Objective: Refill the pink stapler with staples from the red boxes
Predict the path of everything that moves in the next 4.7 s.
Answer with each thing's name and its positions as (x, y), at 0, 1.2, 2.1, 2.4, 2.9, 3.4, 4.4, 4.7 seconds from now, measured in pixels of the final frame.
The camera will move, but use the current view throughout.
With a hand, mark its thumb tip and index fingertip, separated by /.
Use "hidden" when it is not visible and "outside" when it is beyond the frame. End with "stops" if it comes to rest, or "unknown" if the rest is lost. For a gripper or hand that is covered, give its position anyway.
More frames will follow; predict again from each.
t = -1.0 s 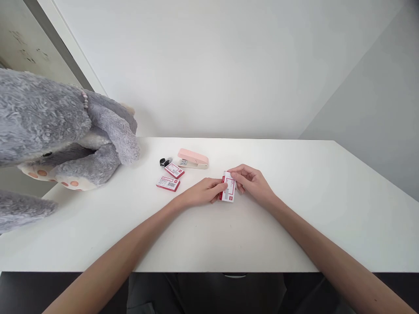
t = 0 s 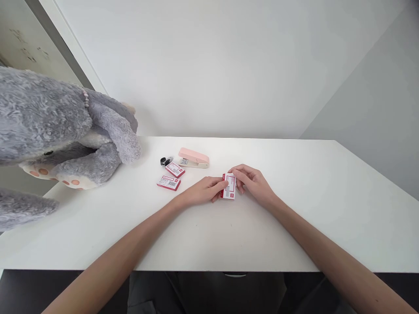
red and white staple box: (228, 187) (215, 176) hidden hidden (186, 177) stops
left hand: (230, 181)/(224, 196) (219, 178)/(222, 172) (198, 175)/(212, 174) (194, 177)/(207, 174) (224, 189)/(229, 192) (223, 186)/(227, 181) (218, 182)/(221, 173) (216, 180)/(217, 170)

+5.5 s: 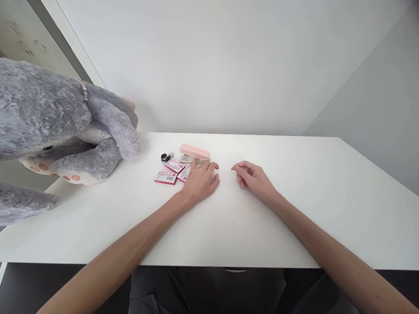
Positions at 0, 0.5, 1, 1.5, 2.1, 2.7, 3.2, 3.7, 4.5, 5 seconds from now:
pink stapler: (195, 154) (195, 154) (205, 157) (212, 158) (218, 163) (222, 164) (224, 166) (227, 168) (230, 169) (233, 170)
left hand: (216, 174)/(218, 170) (217, 175)/(220, 172) (219, 178)/(222, 174) (222, 182)/(226, 180) (224, 186)/(230, 187) (224, 190)/(229, 191) (221, 182)/(228, 187) (215, 167)/(212, 159) (223, 174)/(222, 170) (224, 175)/(222, 178)
right hand: (234, 167)/(233, 173) (234, 167)/(233, 173) (234, 167)/(233, 173) (234, 167)/(234, 172) (233, 171)/(235, 163) (230, 175)/(227, 165) (233, 175)/(229, 166) (238, 176)/(231, 166) (240, 176)/(234, 166) (229, 176)/(230, 166)

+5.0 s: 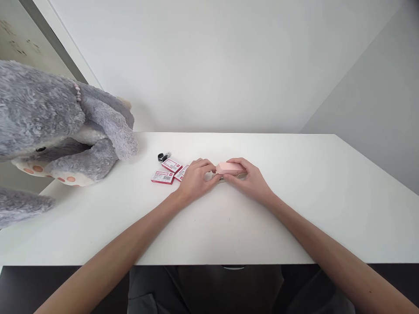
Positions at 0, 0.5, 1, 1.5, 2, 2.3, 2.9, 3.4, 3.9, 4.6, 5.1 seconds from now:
left hand: (220, 174)/(218, 177) (222, 175)/(214, 183) (224, 177)/(213, 185) (225, 178)/(211, 185) (226, 179)/(213, 186) (227, 180)/(214, 186) (226, 180)/(216, 185) (226, 180)/(217, 185) (226, 180)/(220, 183) stops
right hand: (226, 175)/(227, 165) (226, 175)/(227, 167) (226, 175)/(227, 167) (226, 176)/(227, 168) (226, 176)/(228, 168) (226, 176)/(227, 169) (226, 176)/(227, 169) (227, 175)/(228, 169) (228, 173)/(228, 167) (230, 170)/(230, 164) (231, 169)/(231, 162)

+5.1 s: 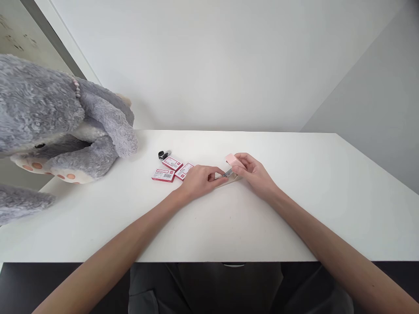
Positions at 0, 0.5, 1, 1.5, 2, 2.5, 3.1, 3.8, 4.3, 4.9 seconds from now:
pink stapler: (232, 168) (233, 169) (240, 168) (241, 168) (237, 169) stops
left hand: (227, 178)/(222, 180) (227, 178)/(224, 178) (226, 177)/(224, 177) (225, 176)/(223, 177) (219, 171)/(218, 173) (216, 168)/(215, 170) (219, 167)/(215, 162) (207, 163)/(210, 154) (196, 165)/(203, 155) (206, 166)/(199, 160)
right hand: (232, 166)/(232, 160) (232, 167)/(232, 160) (247, 152)/(240, 151) (268, 143)/(257, 149) (267, 149)/(262, 149) (262, 152)/(261, 150) (255, 159)/(255, 154) (253, 161)/(252, 155) (255, 159)/(253, 154) (256, 156)/(253, 152)

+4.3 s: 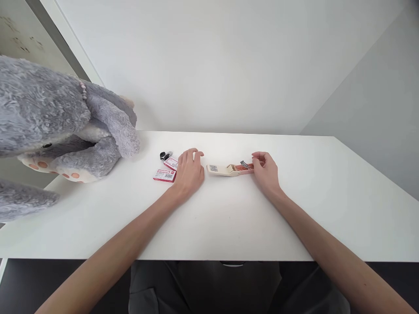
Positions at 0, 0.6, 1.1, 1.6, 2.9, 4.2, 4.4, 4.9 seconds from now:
red and white staple box: hidden hidden (198, 158) (213, 180) (206, 152) (217, 166) (214, 163) (218, 168)
left hand: (197, 166)/(204, 156) (207, 167)/(200, 161) (205, 153)/(202, 146) (235, 196)/(222, 171) (202, 145)/(200, 146) (218, 162)/(213, 158) (216, 160)/(209, 156) (221, 170)/(215, 160)
right hand: (254, 161)/(253, 156) (255, 158)/(253, 154) (251, 161)/(246, 158) (223, 184)/(221, 187) (231, 170)/(223, 178) (228, 178)/(229, 171) (227, 179)/(228, 175) (225, 178)/(224, 180)

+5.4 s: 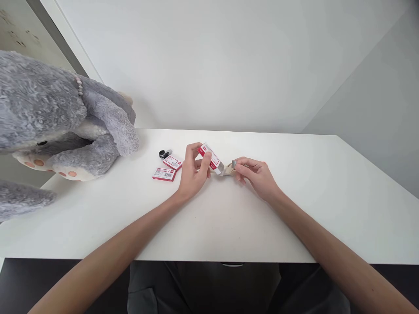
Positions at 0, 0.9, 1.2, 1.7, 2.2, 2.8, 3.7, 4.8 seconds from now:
red and white staple box: (211, 159) (217, 162) (219, 164) (197, 148) (193, 158) (187, 156) hidden hidden
pink stapler: (229, 170) (229, 170) (229, 170) (229, 170) (229, 170) (234, 167) (227, 161) (228, 162)
strip of metal staples: (234, 164) (231, 171) (230, 172) (233, 171) (231, 175) (250, 160) (245, 154) (239, 156)
left hand: (210, 152)/(205, 150) (219, 162)/(216, 146) (222, 164)/(220, 148) (197, 145)/(197, 136) (199, 156)/(195, 152) (216, 165)/(218, 158) (209, 161)/(211, 160) (209, 161)/(213, 158)
right hand: (234, 166)/(233, 172) (233, 172)/(229, 177) (234, 173)/(230, 179) (235, 172)/(232, 177) (233, 175)/(233, 180) (250, 161)/(246, 158) (246, 156)/(244, 152) (243, 157)/(240, 155)

